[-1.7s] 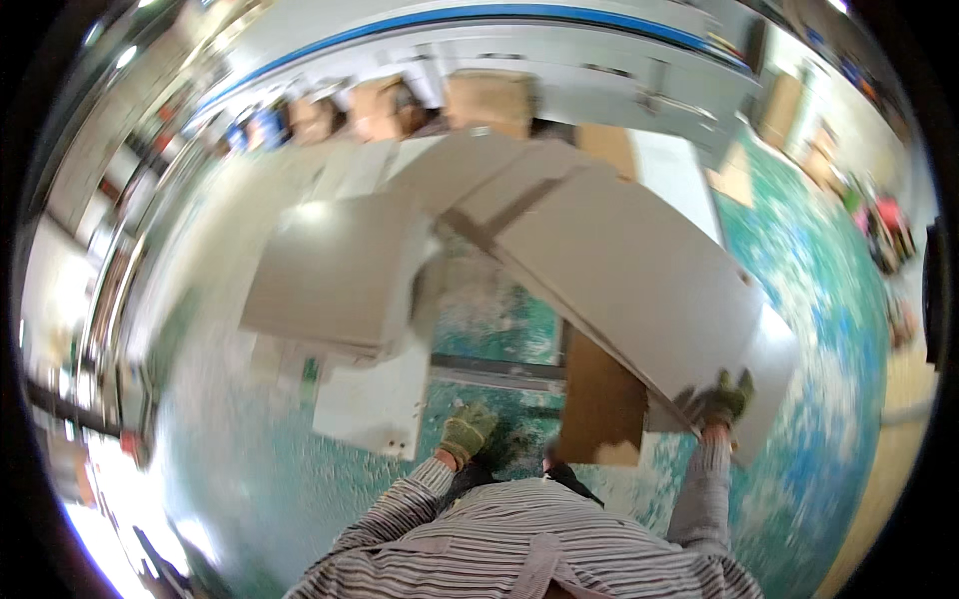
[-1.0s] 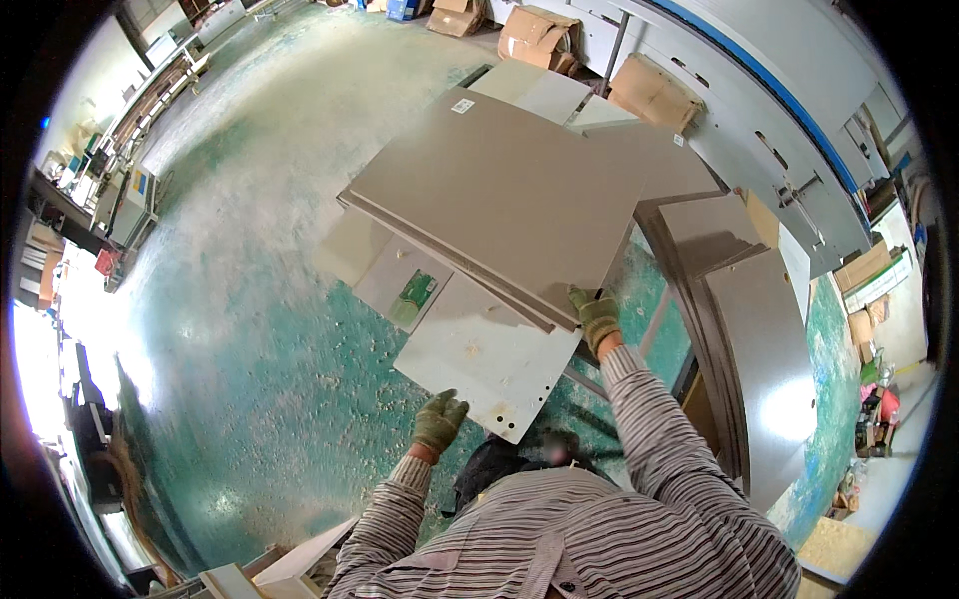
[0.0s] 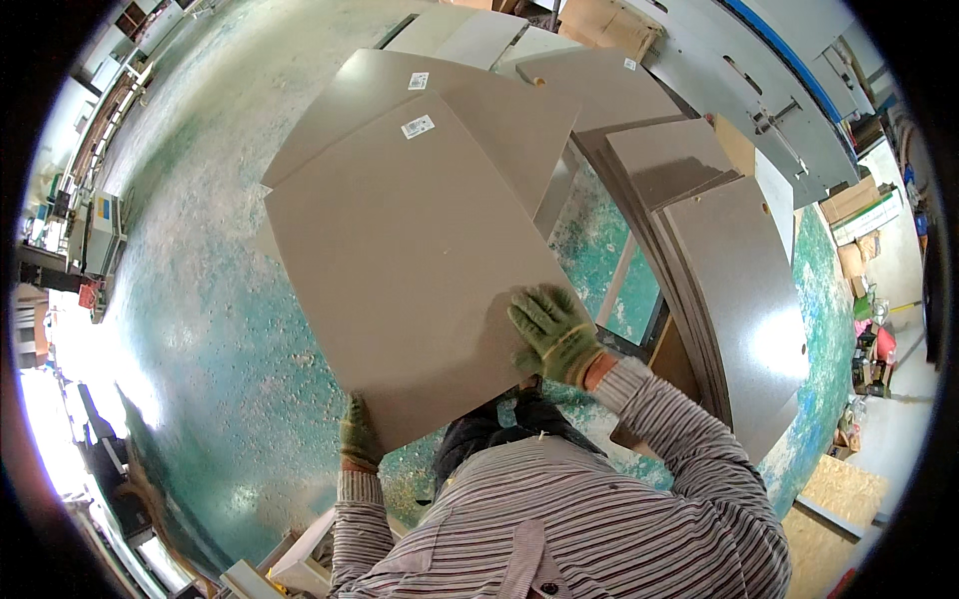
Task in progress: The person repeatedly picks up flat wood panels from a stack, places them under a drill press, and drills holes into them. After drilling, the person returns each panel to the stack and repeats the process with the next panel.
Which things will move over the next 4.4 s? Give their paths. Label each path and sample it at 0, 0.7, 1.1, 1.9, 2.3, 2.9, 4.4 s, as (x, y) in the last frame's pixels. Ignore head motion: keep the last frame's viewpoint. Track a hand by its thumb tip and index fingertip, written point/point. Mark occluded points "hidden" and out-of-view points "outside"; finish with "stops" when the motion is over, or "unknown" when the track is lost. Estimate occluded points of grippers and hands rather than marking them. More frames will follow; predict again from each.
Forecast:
taupe wood panel: (412, 270) (420, 264) (409, 262) (435, 255) (405, 237) (428, 231) (350, 285)
left hand: (355, 392)/(378, 379) (356, 395)/(380, 382) (359, 374)/(368, 359) (280, 405)/(275, 415) (363, 343)/(367, 341) (380, 355)/(385, 359) (298, 387)/(315, 374)
right hand: (519, 356)/(519, 306) (421, 334)/(411, 282) (560, 269)/(562, 256) (577, 264)/(583, 260) (584, 285)/(586, 276) (598, 336)/(598, 333) (580, 348)/(574, 361)

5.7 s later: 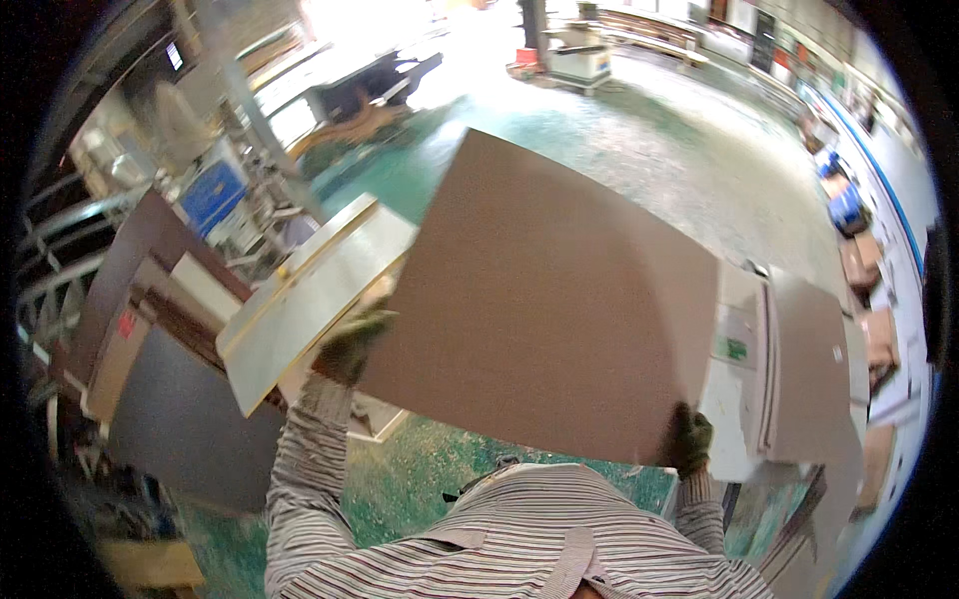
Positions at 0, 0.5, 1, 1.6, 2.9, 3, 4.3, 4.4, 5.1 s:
taupe wood panel: (554, 299) (484, 311) (405, 288) (371, 280) (348, 276) (348, 276) (345, 283) stops
drill press feed handle: hidden (260, 176) (260, 176) (260, 176) hidden hidden (289, 222) stops
left hand: (385, 319)/(394, 306) (380, 371)/(384, 378) (349, 360)/(321, 363) (331, 311)/(307, 310) (325, 303)/(300, 303) stops
right hand: (676, 411)/(678, 421) (618, 324)/(628, 335) (515, 255)/(529, 261) (467, 234)/(477, 238) (265, 158)/(262, 156) (265, 158)/(263, 157) (296, 231)/(300, 227) stops

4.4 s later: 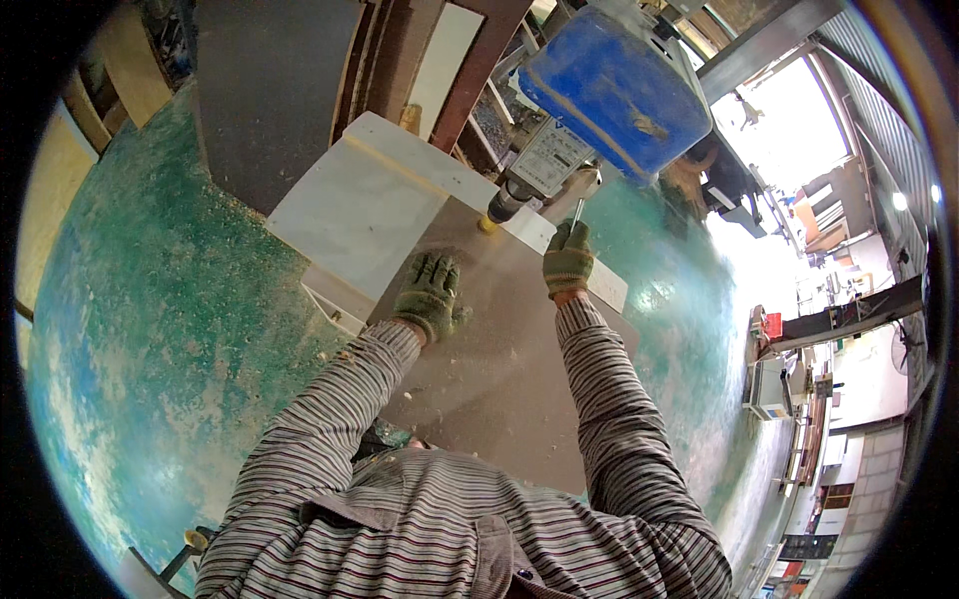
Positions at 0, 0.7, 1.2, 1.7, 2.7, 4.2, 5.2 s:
taupe wood panel: (502, 341) (498, 345) (510, 354) (490, 344) (376, 271) (368, 273) (365, 269)
drill press feed handle: (577, 219) (585, 218) (661, 161) (661, 161) (661, 161) (661, 161) (597, 210)
left hand: (466, 307)/(451, 262) (464, 306)/(453, 261) (462, 306)/(451, 261) (441, 293)/(432, 252) (392, 253)/(391, 215) (408, 266)/(401, 222) (419, 265)/(407, 220)
right hand: (561, 227)/(568, 230) (570, 230)/(573, 230) (639, 394)/(663, 383) (580, 458)/(565, 454) (403, 397)/(396, 390) (619, 242)/(635, 232) (578, 242)/(575, 246)

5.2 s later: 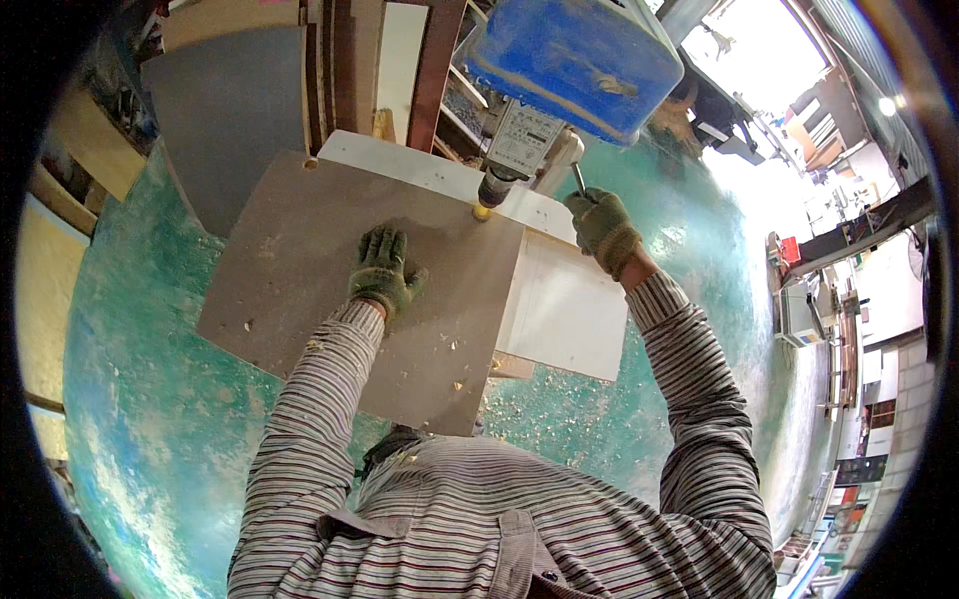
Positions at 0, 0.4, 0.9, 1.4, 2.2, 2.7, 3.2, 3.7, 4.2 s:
taupe wood panel: (367, 288) (369, 288) (367, 289) (371, 289) (366, 285) (400, 342) (632, 498) outside outside
left hand: (419, 271)/(397, 231) (419, 270)/(396, 230) (421, 269)/(400, 229) (424, 270)/(401, 229) (431, 268)/(410, 229) (275, 270)/(272, 248) (366, 299)/(398, 279) (619, 472)/(620, 461) outside
right hand: (569, 215)/(567, 219) (566, 201)/(572, 204) (560, 207)/(566, 202) (559, 205)/(565, 197) (489, 359)/(483, 364) (505, 420)/(504, 419) (633, 556)/(641, 542) outside outside

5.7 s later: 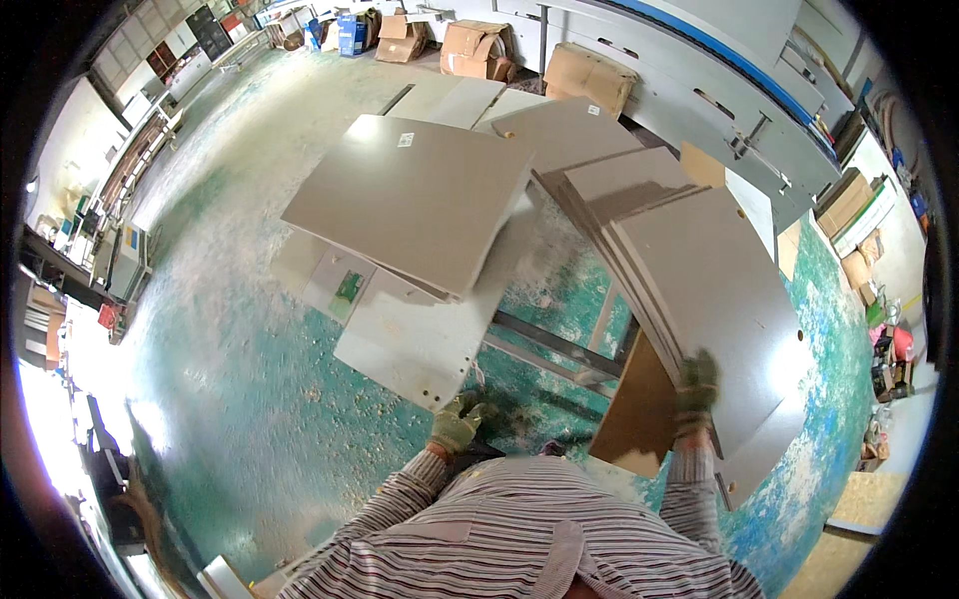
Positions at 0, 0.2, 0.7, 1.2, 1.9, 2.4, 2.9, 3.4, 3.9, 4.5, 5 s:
taupe wood panel: (412, 195) (412, 195) (397, 212) (411, 287) (408, 283) (409, 291) (397, 279) (400, 298) (382, 276) (374, 273) (394, 287)
left hand: (481, 412)/(474, 395) (450, 373)/(441, 357) (388, 343)/(392, 341) (358, 381)/(375, 374) (336, 371)/(350, 366) (328, 362)/(343, 361) (332, 363)/(345, 358) (336, 384)/(339, 380) (331, 377)/(337, 376) (347, 384)/(348, 378) (317, 384)/(330, 374)
right hand: (709, 369)/(705, 355) (513, 315)/(519, 304) (464, 318)/(464, 310) (441, 439)/(431, 427) (546, 315)/(542, 311) (539, 354)/(532, 335) (524, 314)/(548, 296) (494, 297)/(517, 262) (275, 380)/(262, 355) (329, 376)/(318, 349) (317, 364)/(309, 337)

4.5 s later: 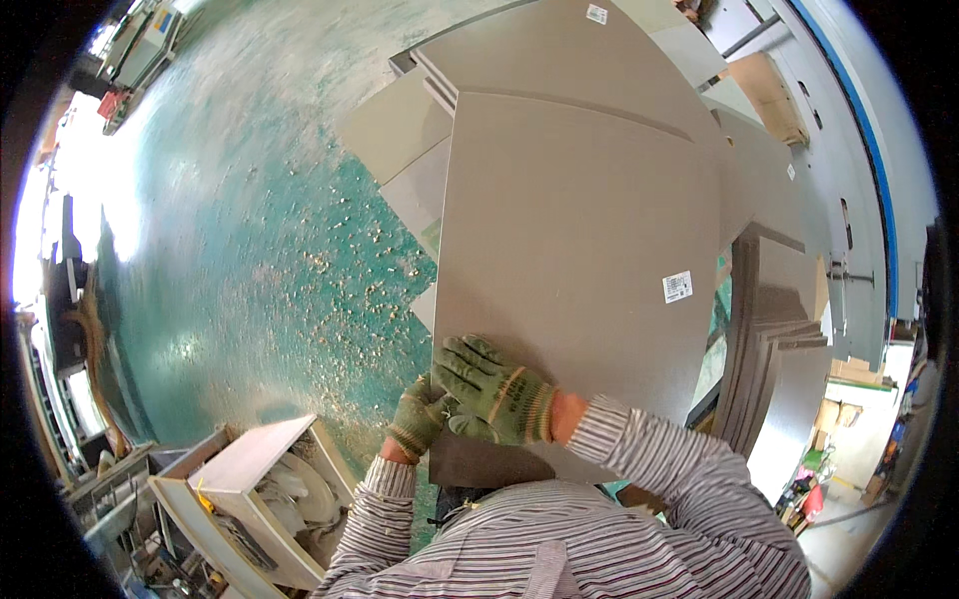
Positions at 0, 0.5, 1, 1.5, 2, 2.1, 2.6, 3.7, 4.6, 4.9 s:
taupe wood panel: (572, 270) (568, 283) (566, 341) (579, 346) (583, 306) (587, 305) (595, 292) (672, 369) (460, 593) outside
left hand: (455, 391)/(452, 376) (408, 378)/(428, 364) (364, 367)/(443, 378) (367, 379)/(454, 385) (435, 387)/(452, 384) (440, 388)/(452, 382) (432, 366)/(437, 365) (442, 312)/(457, 322) (325, 536)/(335, 480) (277, 568)/(274, 527)
right hand: (456, 407)/(441, 351) (429, 367)/(423, 316) (467, 457)/(460, 417) (465, 423)/(466, 387) (506, 507)/(490, 485) (525, 511)/(509, 486) (707, 268)/(720, 251) (780, 421)/(777, 402) (679, 597)/(693, 582) outside

